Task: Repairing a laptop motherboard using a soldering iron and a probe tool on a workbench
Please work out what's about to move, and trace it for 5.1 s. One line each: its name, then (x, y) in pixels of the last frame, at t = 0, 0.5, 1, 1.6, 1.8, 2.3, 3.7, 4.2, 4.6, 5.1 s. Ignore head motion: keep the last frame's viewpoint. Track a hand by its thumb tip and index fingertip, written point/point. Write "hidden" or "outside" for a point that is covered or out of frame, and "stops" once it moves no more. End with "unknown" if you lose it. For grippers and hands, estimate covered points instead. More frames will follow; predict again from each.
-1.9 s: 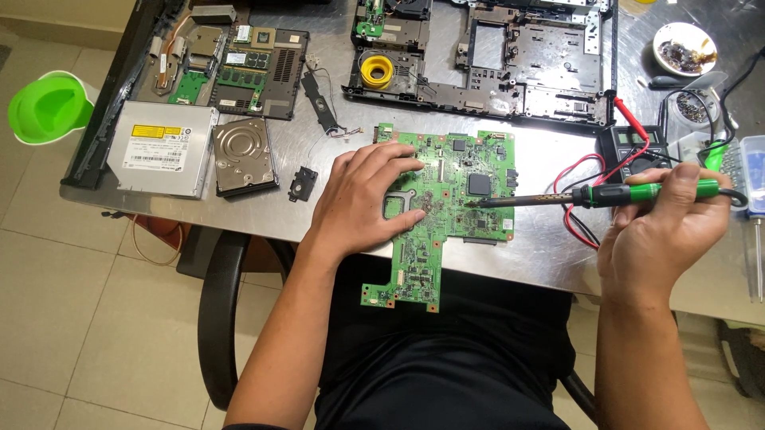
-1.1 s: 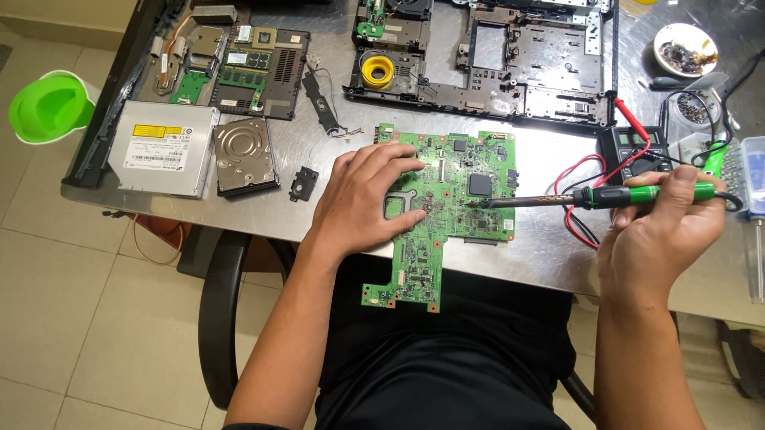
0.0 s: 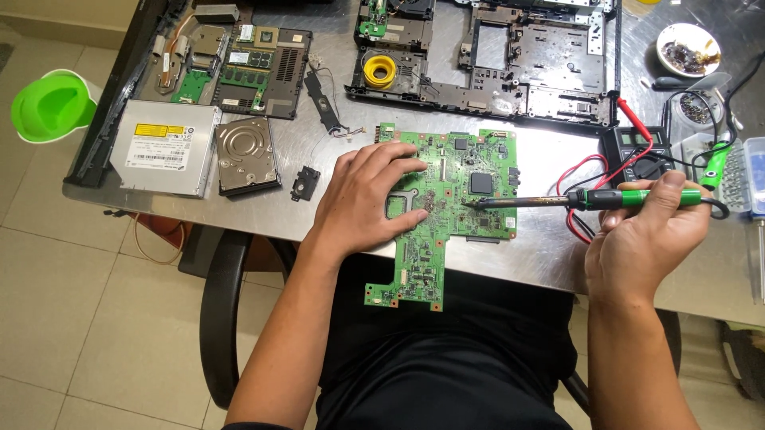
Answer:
green and black soldering iron: (600, 199) (600, 201) (610, 198) (630, 198) (618, 201) (686, 172) outside outside outside outside
right hand: (679, 176)/(665, 187) (680, 178)/(664, 190) (695, 176)/(679, 187) (731, 180)/(704, 192) (712, 176)/(689, 190) outside/(753, 175) outside outside outside outside

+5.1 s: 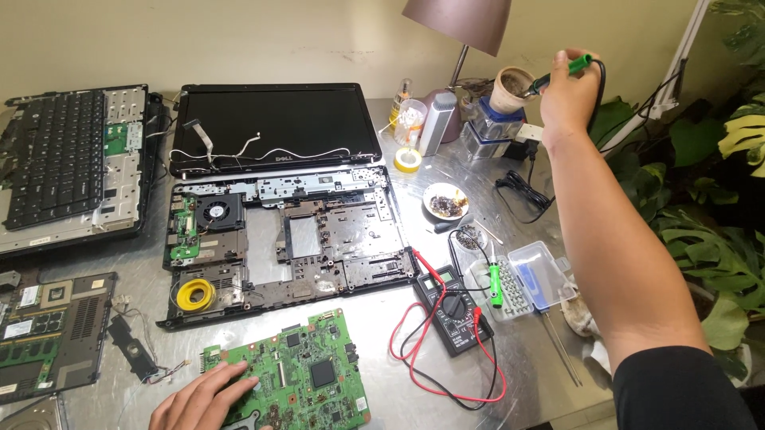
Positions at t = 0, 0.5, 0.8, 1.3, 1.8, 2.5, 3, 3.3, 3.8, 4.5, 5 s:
green-handled precision screwdriver: (495, 279) (495, 279) (495, 279) (495, 279) (497, 272) (395, 403) (383, 398) stops
green laptop motherboard: (288, 394) (288, 394) (288, 394) (288, 394) (288, 394) (288, 394) (288, 394) (301, 408) stops
left hand: outside/(263, 376) (269, 428)/(259, 377) outside/(256, 381) outside/(255, 384) outside/(255, 386) outside/(248, 390) outside/(250, 384) (307, 425)/(293, 365) (329, 424)/(308, 349) (335, 422)/(306, 347) (332, 417)/(305, 346)
right hand: (566, 53)/(568, 57) (486, 164)/(493, 153) (459, 225)/(452, 219) (469, 257)/(461, 245) (498, 286)/(506, 261) (406, 418)/(392, 397) (376, 406)/(372, 401) (372, 413)/(367, 393) (375, 410)/(363, 394) (374, 410)/(364, 401) (370, 407)/(356, 401)

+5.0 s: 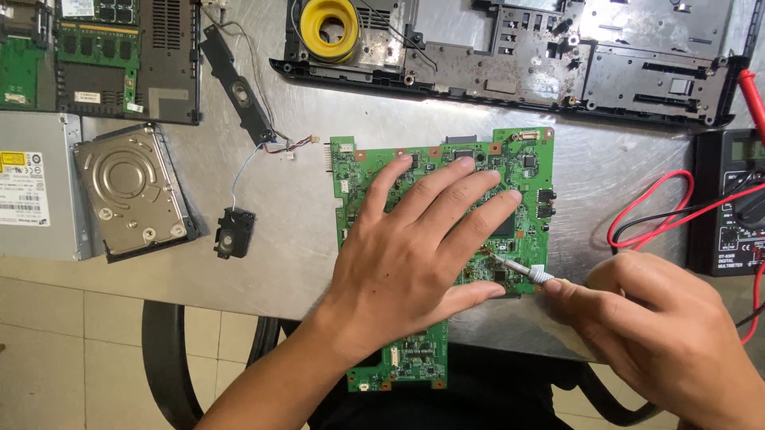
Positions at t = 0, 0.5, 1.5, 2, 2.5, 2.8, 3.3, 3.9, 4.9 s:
right hand: (565, 305)/(546, 288) (554, 315)/(550, 299) (576, 287)/(550, 276) (571, 289)/(545, 277) (571, 286)/(547, 271) (570, 286)/(540, 275) (574, 284)/(546, 274) (561, 291)/(532, 277) (562, 298)/(540, 281)

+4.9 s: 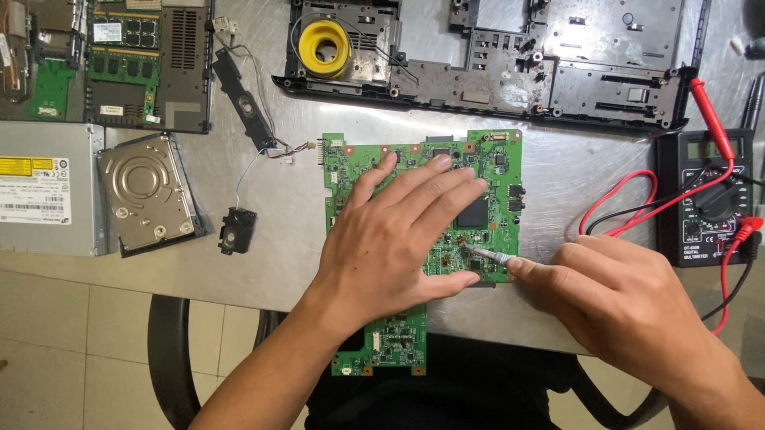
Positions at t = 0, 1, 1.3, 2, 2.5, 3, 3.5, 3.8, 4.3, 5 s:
green-handled precision screwdriver: (531, 269) (554, 277) (552, 279) (545, 282) (577, 275) (612, 291) (641, 311) (644, 313) (633, 303) (543, 288)
left hand: (476, 275)/(483, 182) (471, 245)/(467, 218) (471, 246)/(466, 223) (468, 250)/(496, 236) (462, 235)/(490, 208) (504, 200)/(560, 170) outside outside outside (413, 260)/(418, 217)
right hand: (533, 282)/(513, 268) (558, 284)/(545, 265) (553, 285)/(539, 266) (544, 295)/(537, 270) (572, 285)/(574, 264) (595, 300)/(607, 280) (626, 317)/(635, 301) (634, 319)/(641, 305) (621, 310)/(627, 291) (536, 299)/(540, 276)

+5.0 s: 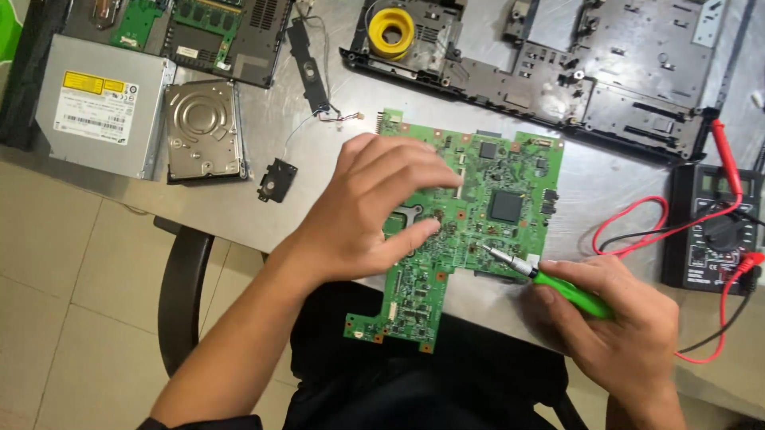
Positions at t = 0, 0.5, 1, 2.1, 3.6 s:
green-handled precision screwdriver: (550, 281) (541, 283) (564, 267) (562, 256) (553, 257)
left hand: (440, 227)/(455, 184) (440, 263)/(449, 200) (435, 259)/(451, 211) (441, 259)/(451, 208) (439, 264)/(459, 200)
right hand: (542, 290)/(548, 269) (537, 287)/(543, 272) (558, 271)/(562, 261) (550, 269)/(557, 261) (543, 274)/(545, 255)

